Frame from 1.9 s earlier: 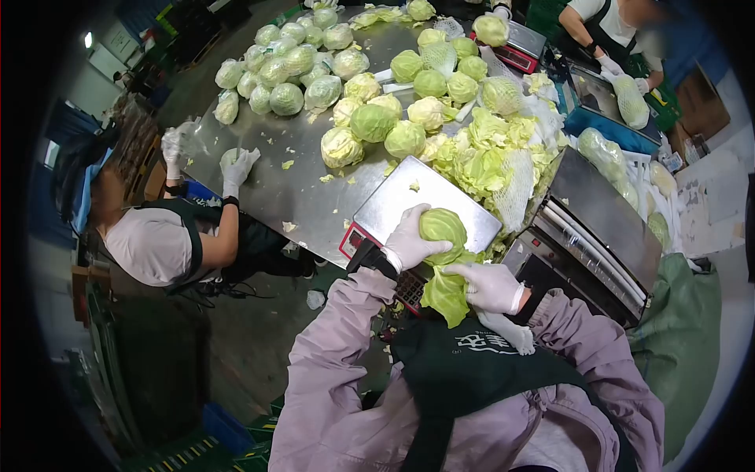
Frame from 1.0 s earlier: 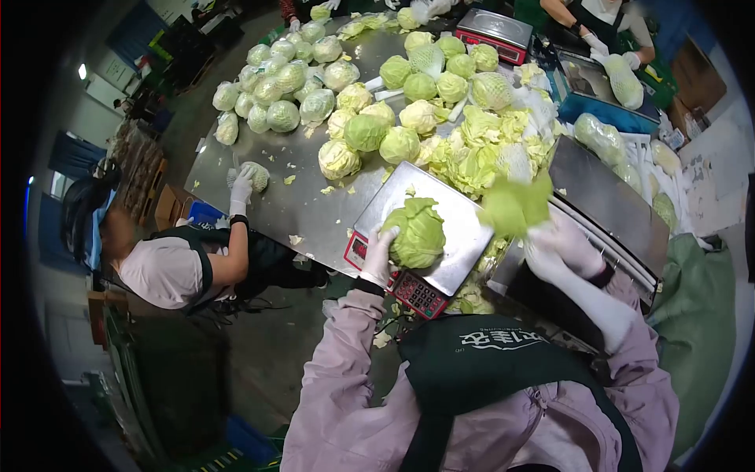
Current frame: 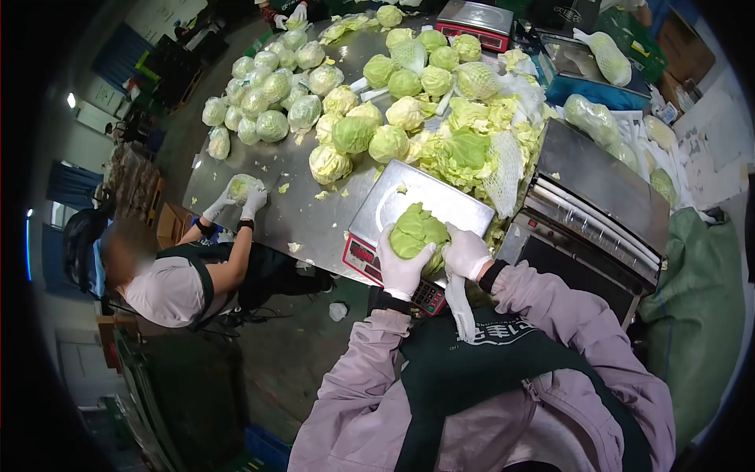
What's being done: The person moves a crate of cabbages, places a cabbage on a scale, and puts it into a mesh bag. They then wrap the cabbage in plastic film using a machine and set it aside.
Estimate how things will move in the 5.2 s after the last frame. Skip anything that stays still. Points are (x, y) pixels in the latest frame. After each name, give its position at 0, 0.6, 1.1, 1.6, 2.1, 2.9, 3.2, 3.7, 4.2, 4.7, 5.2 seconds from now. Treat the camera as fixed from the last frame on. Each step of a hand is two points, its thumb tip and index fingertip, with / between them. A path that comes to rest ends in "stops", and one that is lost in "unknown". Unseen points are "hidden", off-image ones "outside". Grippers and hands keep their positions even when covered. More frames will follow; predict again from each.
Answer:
large green cabbage: (418, 240) (406, 268) (405, 264) (427, 245) (433, 244) (433, 244) (433, 244) (433, 244) (437, 246) (437, 233) (637, 207)
torn green cabbage leaf: (425, 224) (448, 228) (503, 180) (503, 180) (503, 180) (503, 180) (503, 180) (503, 180) (503, 180) (503, 180) hidden
white foam net sleeve: (460, 307) (488, 262) (498, 306) (492, 278) (534, 301) (544, 316) (542, 313) (518, 311) (445, 156) (439, 143) (439, 143)
left hand: (431, 247)/(392, 227) (378, 271)/(393, 250) (370, 267)/(407, 255) (397, 260)/(432, 278) (380, 276)/(394, 275) (361, 261)/(371, 256) (468, 289)/(468, 264) (471, 281)/(472, 274) (456, 264)/(405, 231) (440, 244)/(418, 216) (641, 218)/(636, 176)
right hand: (448, 245)/(450, 229) (465, 215)/(459, 211) (436, 265)/(434, 232) (446, 225)/(446, 222) (485, 244)/(481, 236) (489, 262)/(484, 252) (493, 239)/(470, 233) (498, 277)/(487, 264) (517, 166)/(531, 146) (516, 284)/(510, 267) (644, 227)/(652, 202)

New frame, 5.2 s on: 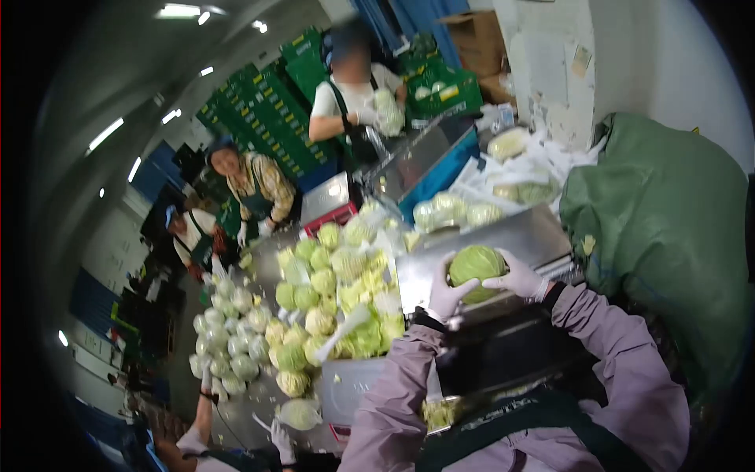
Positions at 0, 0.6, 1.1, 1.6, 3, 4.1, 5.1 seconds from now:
large green cabbage: (477, 273) (485, 258) (489, 254) (489, 254) (511, 355) (530, 405) (617, 384)
clear plastic film sheet: hidden hidden (502, 288) (491, 279) (512, 359) (527, 406) (613, 387)
left hand: (476, 283)/(453, 254) (475, 263)/(459, 251) (452, 315)/(466, 308) (417, 300)/(425, 284) (456, 379)/(478, 380) (521, 378)/(513, 354) (597, 380)/(592, 370)
right hand: (484, 287)/(486, 254) (508, 258)/(502, 239) (551, 275)/(542, 280) (553, 240)/(547, 244) (563, 346)/(548, 353) (533, 366)/(523, 370) (630, 382)/(617, 379)

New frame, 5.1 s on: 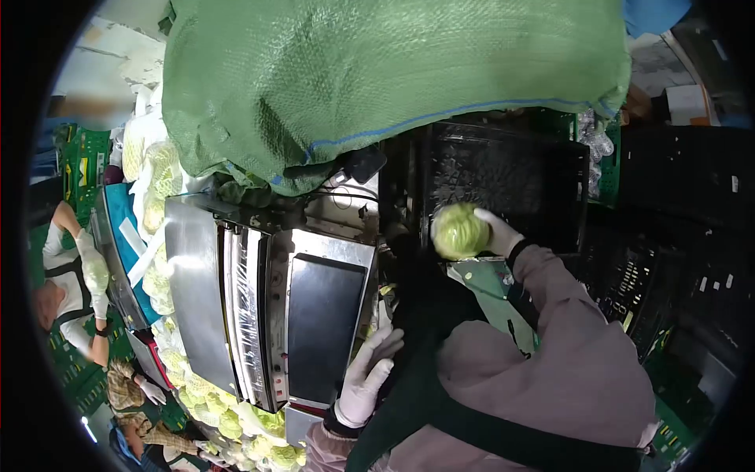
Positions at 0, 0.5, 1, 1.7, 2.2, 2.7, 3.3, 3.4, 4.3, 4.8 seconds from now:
white foam net sleeve: (260, 421) (260, 421) (260, 421) (260, 421) (260, 421) (214, 409) (224, 426) (224, 426) (249, 462) outside
small green cabbage: (280, 456) (280, 456) (280, 456) (281, 449) outside (315, 447) stops
pale yellow cabbage: (250, 420) (250, 420) (250, 420) (250, 420) (250, 420) (250, 420) (250, 420) (248, 420) (318, 454) (320, 449)
left hand: (394, 365)/(385, 327) (357, 365)/(358, 349) (315, 451)/(310, 445) (274, 454)/(295, 453) outside (326, 464)/(302, 461) (250, 429)/(243, 440) (252, 420)/(246, 432) (322, 467)/(314, 469) outside
right hand: (475, 208)/(456, 215) (422, 216)/(437, 214) (424, 231)/(429, 231) (389, 339)/(393, 335) (280, 456)/(270, 454) (225, 416)/(217, 407) (247, 418)/(225, 419) (243, 419)/(223, 424) (225, 451)/(215, 440) outside

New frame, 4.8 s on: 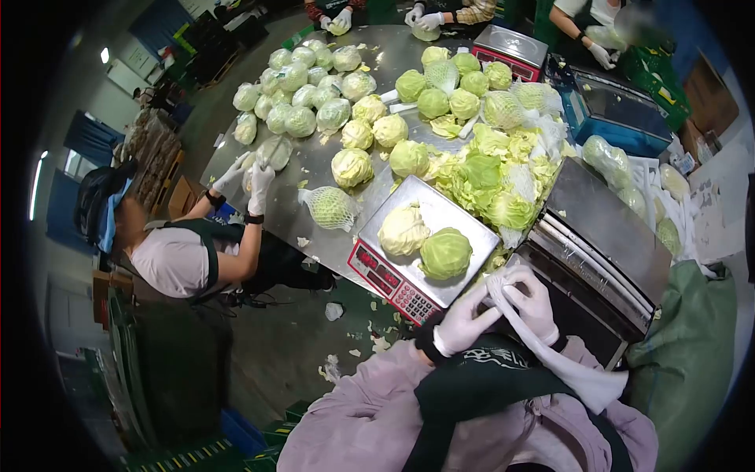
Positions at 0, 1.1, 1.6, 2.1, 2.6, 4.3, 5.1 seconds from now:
white foam net sleeve: (552, 352) (461, 267) (457, 325) (459, 269) (462, 266) (449, 268) (449, 268)
small green cabbage: (445, 253) (451, 260) (457, 325) (459, 269) (462, 266) (450, 265) (450, 265)
white foam net sleeve: hidden hidden hidden hidden hidden (574, 359) (404, 223)
left hand: (503, 311)/(507, 280) (427, 268)/(426, 260) (431, 290)/(460, 284) (467, 272)/(458, 244) (463, 277)/(456, 244) (512, 299)/(529, 301) (397, 238)/(405, 231)
right hand: (507, 288)/(505, 284) (463, 243)/(458, 239) (490, 293)/(481, 296) (486, 267)/(471, 263) (639, 182)/(636, 177) (539, 302)/(520, 312) (413, 216)/(415, 211)

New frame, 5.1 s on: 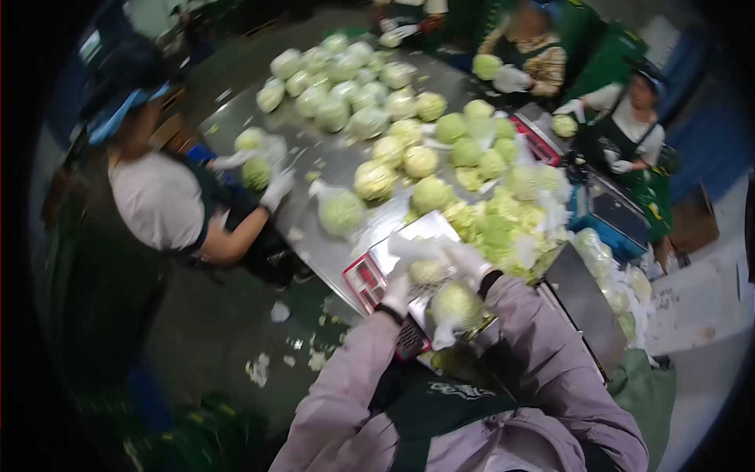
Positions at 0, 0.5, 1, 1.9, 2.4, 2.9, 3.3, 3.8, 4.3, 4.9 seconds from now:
white foam net sleeve: (454, 309) (463, 309) (473, 308) (626, 275) (613, 304) stops
small green cabbage: (455, 307) (463, 307) (472, 308) (625, 275) (611, 305) stops
pale yellow cabbage: (428, 268) (450, 324) (563, 345) (592, 327) (596, 333) stops
white foam net sleeve: (422, 254) (452, 318) (561, 345) (591, 328) (597, 334) stops
left hand: (416, 266)/(423, 262) (422, 278)/(451, 284) (487, 311)/(482, 272) (639, 267)/(638, 272) (625, 305)/(625, 291) (626, 306)/(625, 284) (620, 312)/(618, 290) (618, 309)/(615, 281) (562, 318)/(579, 325) (573, 333)/(576, 334)
right hand: (440, 251)/(438, 246) (525, 296)/(512, 294) (596, 345)/(575, 327) (613, 328)/(603, 328) (621, 330)/(631, 324) (633, 315)/(641, 303) (626, 319)/(633, 305) (627, 325)/(634, 312) (612, 384)/(611, 373) (605, 380)/(605, 378)

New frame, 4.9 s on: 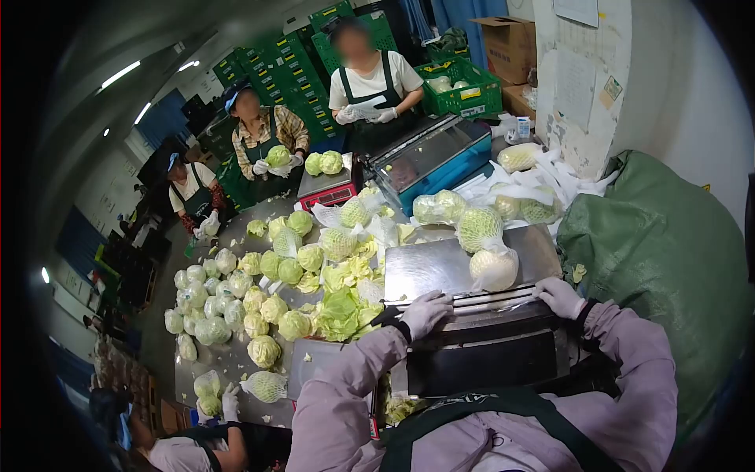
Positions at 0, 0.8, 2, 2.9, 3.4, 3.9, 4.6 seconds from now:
white foam net sleeve: (479, 229) (479, 229) (479, 269) (485, 288) (462, 341) (455, 364) (461, 363)
small green cabbage: (479, 229) (479, 229) (479, 269) (485, 288) (462, 341) (455, 364) (461, 363)
pale yellow cabbage: (493, 268) (493, 268) (483, 230) (475, 251) (475, 380) (467, 407) (487, 401)
white foam net sleeve: (493, 268) (493, 268) (482, 229) (474, 249) (474, 380) (467, 408) (486, 401)
clear plastic film sheet: (493, 307) (482, 252) (476, 249) (478, 269) (466, 359) (463, 387) (473, 382)
left hand: (445, 316)/(452, 311) (448, 242)/(456, 229) (457, 219)/(456, 248) (460, 296)/(466, 252) (407, 372)/(442, 398) (362, 375)/(382, 386) (475, 386)/(490, 383)
right hand: (539, 299)/(538, 297) (510, 218)/(500, 203) (497, 222)/(486, 239) (497, 282)/(488, 244) (545, 347)/(518, 367) (573, 353)/(562, 360) (537, 384)/(531, 390)

